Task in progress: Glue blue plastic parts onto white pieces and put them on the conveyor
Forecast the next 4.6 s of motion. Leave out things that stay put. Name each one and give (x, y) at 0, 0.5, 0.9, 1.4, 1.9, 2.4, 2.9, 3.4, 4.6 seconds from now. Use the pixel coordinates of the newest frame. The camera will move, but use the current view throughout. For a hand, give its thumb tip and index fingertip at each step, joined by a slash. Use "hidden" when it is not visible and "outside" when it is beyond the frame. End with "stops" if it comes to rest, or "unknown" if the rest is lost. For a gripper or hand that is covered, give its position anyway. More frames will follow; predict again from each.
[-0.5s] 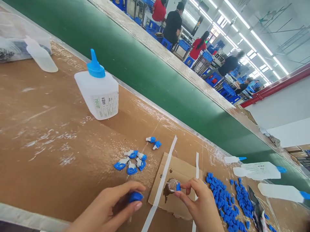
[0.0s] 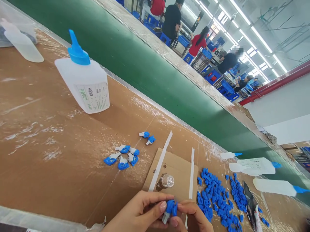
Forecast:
white and blue plastic piece: (168, 210) (153, 168) (152, 138) (149, 129) stops
small blue plastic part: (163, 174) (156, 167) (153, 137) (150, 128) stops
white and blue plastic piece: (133, 159) (133, 159) (133, 159) (133, 159) (138, 159) (145, 190) (169, 199) (158, 183) (151, 142)
small blue plastic part: hidden hidden hidden hidden hidden (172, 182) (167, 182) (161, 183) (153, 140)
white and blue plastic piece: (135, 151) (135, 151) (135, 151) (135, 151) (135, 151) (135, 151) (135, 151) (135, 151) (140, 145)
left hand: (169, 201)/(175, 198) (161, 176)/(160, 171) (155, 143)/(156, 139) (126, 151)/(130, 148) (130, 157)/(136, 159) (143, 196)/(154, 189) (167, 193)/(173, 188) (164, 184)/(166, 184) (134, 145)/(141, 145)

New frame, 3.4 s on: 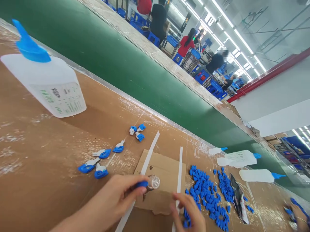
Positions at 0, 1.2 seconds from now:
white and blue plastic piece: (141, 185) (135, 142)
small blue plastic part: (144, 184) (138, 141)
left hand: (146, 185)/(150, 185) (116, 147)/(124, 147)
right hand: (173, 201)/(170, 193) (189, 172)/(187, 173)

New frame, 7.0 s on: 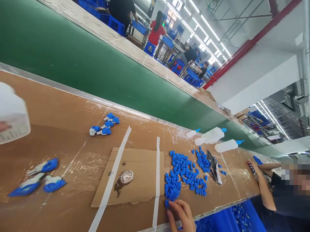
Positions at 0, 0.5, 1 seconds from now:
small blue plastic part: (167, 204) (153, 193) (135, 178)
white and blue plastic piece: (45, 167) (45, 167) (53, 158)

